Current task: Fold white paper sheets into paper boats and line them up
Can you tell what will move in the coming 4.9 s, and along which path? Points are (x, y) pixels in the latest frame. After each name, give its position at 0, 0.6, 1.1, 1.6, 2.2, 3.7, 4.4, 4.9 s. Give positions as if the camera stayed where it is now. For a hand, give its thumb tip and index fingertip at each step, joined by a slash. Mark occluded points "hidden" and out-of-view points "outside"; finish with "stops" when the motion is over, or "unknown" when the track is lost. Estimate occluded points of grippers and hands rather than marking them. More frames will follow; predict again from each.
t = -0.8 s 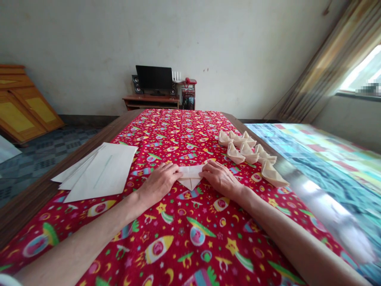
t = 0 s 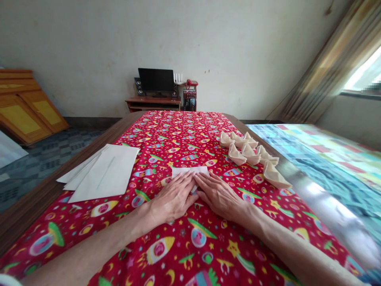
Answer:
left hand: (199, 197)/(200, 180) (182, 195)/(185, 180) (180, 173)/(179, 168) (184, 178)/(185, 166) (178, 176)/(183, 178) (188, 181)/(197, 178) (181, 189)/(198, 179) (166, 187)/(175, 181)
right hand: (200, 192)/(194, 178) (205, 187)/(200, 179) (201, 179)/(205, 180) (202, 176)/(201, 159) (204, 176)/(205, 180) (206, 174)/(211, 178) (207, 190)/(194, 182) (210, 186)/(205, 190)

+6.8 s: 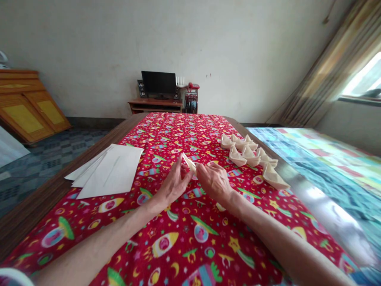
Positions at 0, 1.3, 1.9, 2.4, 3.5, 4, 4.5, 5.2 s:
folded white paper (paper boat): (190, 165) (194, 177) (193, 181) stops
left hand: (191, 170)/(188, 158) (187, 175)/(192, 175) (185, 180)/(193, 174) (186, 182)/(192, 177) (185, 182)/(186, 184) (184, 181)/(182, 184) stops
right hand: (199, 171)/(199, 174) (201, 173)/(203, 180) (202, 180)/(198, 178) (202, 181)/(197, 178) (200, 185)/(198, 187) (201, 181)/(203, 185) (201, 180)/(203, 181) (200, 179)/(204, 182)

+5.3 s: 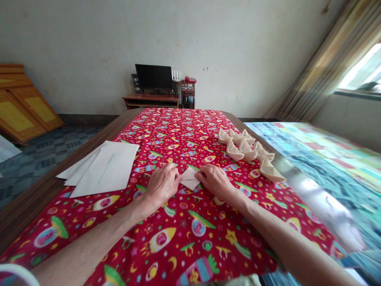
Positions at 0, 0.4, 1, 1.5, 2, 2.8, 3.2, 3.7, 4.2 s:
folded white paper (paper boat): (190, 179) (192, 179) (192, 179) (190, 178) (191, 177) (195, 171) (191, 177) stops
left hand: (181, 176)/(177, 179) (187, 179)/(191, 176) (182, 184)/(195, 180) (166, 185)/(183, 182) (183, 174)/(180, 176) (188, 171)/(188, 159) (182, 177)/(192, 171) (189, 178)/(191, 180) (187, 178)/(188, 179)
right hand: (197, 174)/(202, 177) (197, 175)/(202, 177) (198, 176)/(203, 177) (202, 176)/(207, 177) (202, 176)/(203, 177) (200, 162)/(202, 164) (198, 174)/(200, 173) (198, 177)/(195, 181) (200, 183)/(187, 186)

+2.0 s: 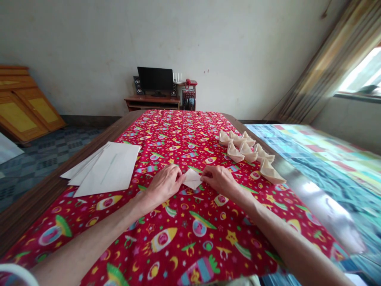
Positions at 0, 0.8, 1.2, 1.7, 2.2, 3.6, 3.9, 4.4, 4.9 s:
folded white paper (paper boat): (192, 179) (196, 172) (192, 179) (192, 178) (191, 177) (191, 174) stops
left hand: (184, 175)/(181, 178) (189, 172)/(189, 161) (183, 179)/(193, 172) (190, 179)/(192, 181) (188, 180)/(189, 180) (184, 175)/(182, 179) (184, 175)/(181, 179) (184, 177)/(187, 178) (182, 185)/(195, 180)
right hand: (203, 177)/(204, 178) (201, 164)/(202, 166) (199, 175)/(201, 175) (199, 179)/(196, 182) (200, 184)/(188, 187) (196, 173)/(199, 178) (195, 171)/(199, 176) stops

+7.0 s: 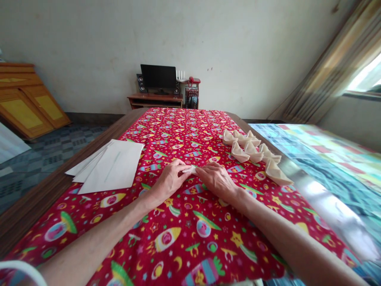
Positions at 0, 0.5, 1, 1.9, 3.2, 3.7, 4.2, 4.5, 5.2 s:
folded white paper (paper boat): (192, 170) (192, 171) (193, 177) (192, 177) (192, 178) (192, 174) (189, 173) (192, 180) (194, 186)
left hand: (192, 171)/(194, 168) (193, 171)/(194, 156) (188, 174)/(191, 174) (187, 179)/(187, 182) (190, 175)/(182, 179) (186, 177)/(181, 179) (183, 169)/(182, 173) (189, 174)/(191, 177) (188, 185)/(188, 187)
right hand: (199, 175)/(198, 177) (198, 172)/(199, 175) (200, 174)/(198, 173) (197, 178)/(196, 178) (195, 176)/(200, 176) (198, 173)/(201, 178) (198, 169)/(201, 179) (197, 174)/(196, 173) (203, 185)/(202, 187)

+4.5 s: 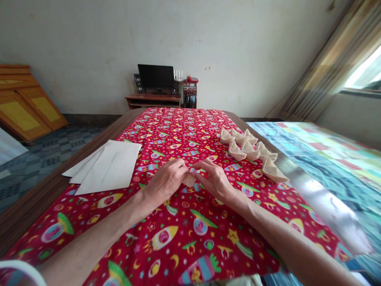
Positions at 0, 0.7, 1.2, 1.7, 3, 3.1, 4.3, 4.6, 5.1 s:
folded white paper (paper boat): (189, 179) (192, 185) (191, 186) (192, 186) (191, 187) (192, 187) (192, 168) (191, 169) (196, 173)
left hand: (186, 173)/(188, 176) (186, 184)/(185, 186) (186, 183)/(185, 186) (184, 185)/(185, 188) (189, 178)/(186, 181) (189, 177)/(186, 182) (178, 160)/(177, 163) (173, 163)/(172, 167) (180, 176)/(195, 171)
right hand: (194, 173)/(192, 172) (200, 184)/(199, 186) (197, 181)/(198, 181) (197, 186)/(201, 190) (198, 185)/(201, 187) (198, 185)/(201, 188) (208, 164)/(208, 168) (209, 166)/(210, 171) (207, 170)/(208, 173)

